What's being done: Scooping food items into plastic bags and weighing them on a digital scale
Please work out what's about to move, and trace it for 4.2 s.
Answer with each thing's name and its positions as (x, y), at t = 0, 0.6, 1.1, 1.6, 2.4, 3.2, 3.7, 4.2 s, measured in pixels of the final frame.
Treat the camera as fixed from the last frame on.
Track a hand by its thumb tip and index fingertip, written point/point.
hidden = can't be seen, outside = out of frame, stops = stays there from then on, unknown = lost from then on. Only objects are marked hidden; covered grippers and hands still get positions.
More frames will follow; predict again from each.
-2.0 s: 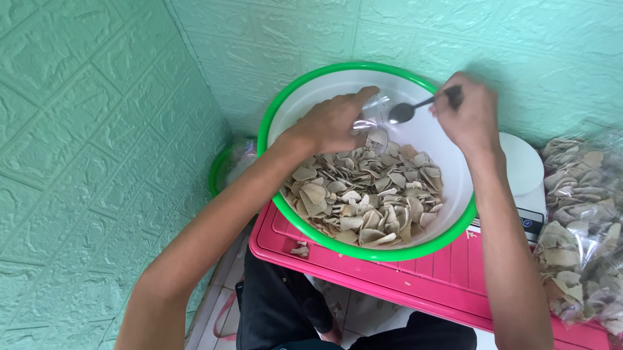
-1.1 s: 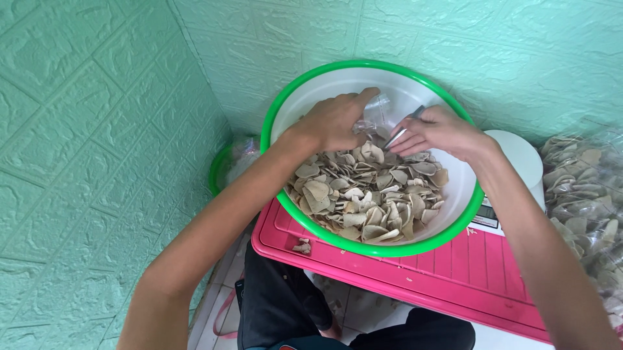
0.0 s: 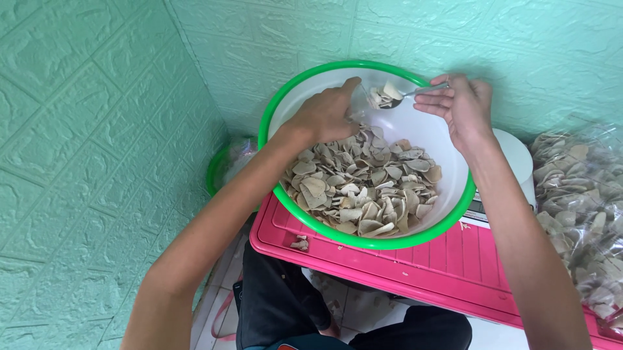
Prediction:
metal spoon: (413, 93) (418, 87) (393, 129) (395, 127) (406, 90) (406, 111) (427, 103) (411, 115)
small clear plastic bag: (366, 102) (357, 100) (354, 96) (355, 99) (357, 105) (363, 117) (375, 106) (359, 87)
left hand: (354, 128)/(358, 80) (371, 115)/(371, 86) (370, 112)/(361, 83) (364, 121)/(357, 86) (354, 133)/(360, 94) (363, 132)/(376, 101) (381, 144)/(381, 102) (365, 117)/(364, 105)
right hand: (449, 79)/(431, 83) (454, 70)/(431, 75) (402, 110)/(391, 122) (406, 111)/(394, 122) (438, 73)/(421, 81) (381, 135)/(380, 117) (393, 109)/(395, 102) (413, 92)/(396, 93)

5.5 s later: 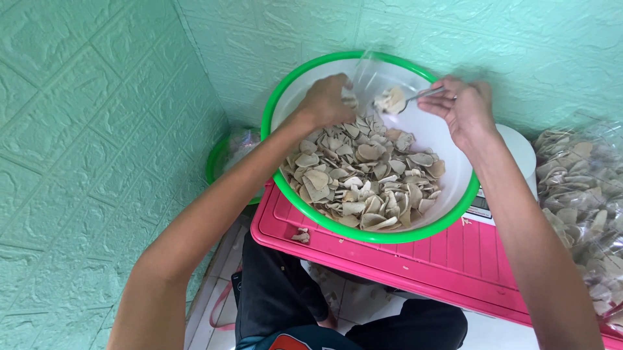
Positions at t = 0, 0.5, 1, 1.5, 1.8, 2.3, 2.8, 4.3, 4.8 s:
metal spoon: (419, 95) (439, 53) (403, 114) (403, 122) (400, 125) (396, 124) (420, 82) (398, 125) (398, 116)
small clear plastic bag: (362, 87) (372, 88) (363, 68) (364, 68) (361, 69) (356, 75) (360, 101) (356, 67) (358, 86)
left hand: (352, 123)/(351, 89) (369, 132)/(365, 93) (385, 102)/(374, 90) (384, 101)/(372, 87) (376, 104)/(369, 90) (363, 110)/(361, 93) (360, 138)/(355, 106) (373, 96)/(367, 89) (360, 117)/(360, 106)
right hand: (443, 78)/(430, 86) (470, 52)/(454, 51) (413, 99)/(403, 105) (405, 108)/(397, 120) (396, 116)/(389, 127) (399, 109)/(392, 121) (446, 67)/(433, 71) (398, 109)/(391, 126) (413, 93)/(400, 106)

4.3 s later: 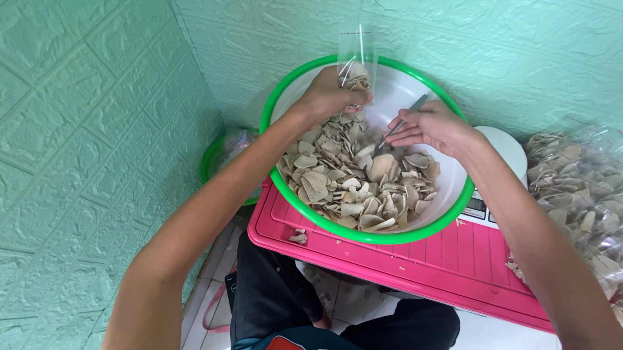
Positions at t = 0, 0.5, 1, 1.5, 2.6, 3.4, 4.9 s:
metal spoon: (396, 127) (396, 119) (418, 71) (403, 116) (397, 121) (428, 59) (397, 119)
small clear plastic bag: (356, 70) (357, 89) (365, 100) (357, 79) (357, 81) (364, 89) (354, 66)
left hand: (372, 98)/(366, 92) (358, 119)/(358, 108) (366, 132)/(359, 106) (357, 108)/(352, 85) (354, 109)/(347, 91) (364, 124)/(370, 107) (362, 99)/(358, 84)
right hand: (396, 112)/(389, 128) (411, 96)/(398, 109) (450, 63)/(429, 64) (415, 97)/(402, 108) (406, 102)/(395, 114) (463, 59)/(442, 57) (405, 102)/(395, 115)

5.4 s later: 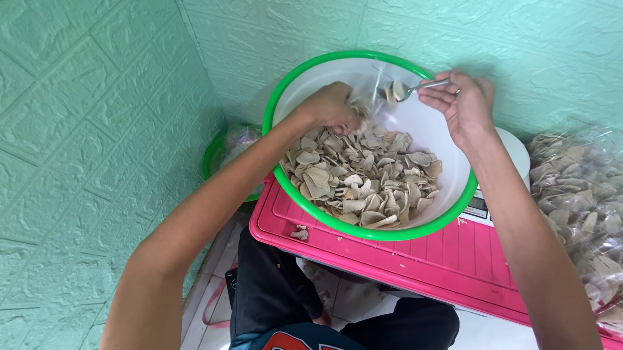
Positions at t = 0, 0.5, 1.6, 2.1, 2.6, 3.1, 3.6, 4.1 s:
metal spoon: (422, 87) (439, 52) (401, 115) (424, 92) (424, 75) (408, 101) (403, 123) (416, 142)
small clear plastic bag: (368, 99) (371, 84) (359, 65) (363, 98) (373, 101) (368, 67) (375, 78) (443, 89)
left hand: (357, 129)/(354, 104) (382, 112)/(381, 98) (375, 84)/(366, 81) (352, 127)/(353, 106) (361, 134)/(368, 125) (386, 81)/(383, 69) (393, 78)/(386, 74) (447, 126)/(450, 90)
right hand: (449, 71)/(435, 79) (473, 54)/(450, 53) (409, 99)/(398, 113) (448, 76)/(436, 82) (443, 64)/(430, 68) (425, 84)/(417, 89) (425, 90)/(439, 81) (455, 106)/(458, 95)

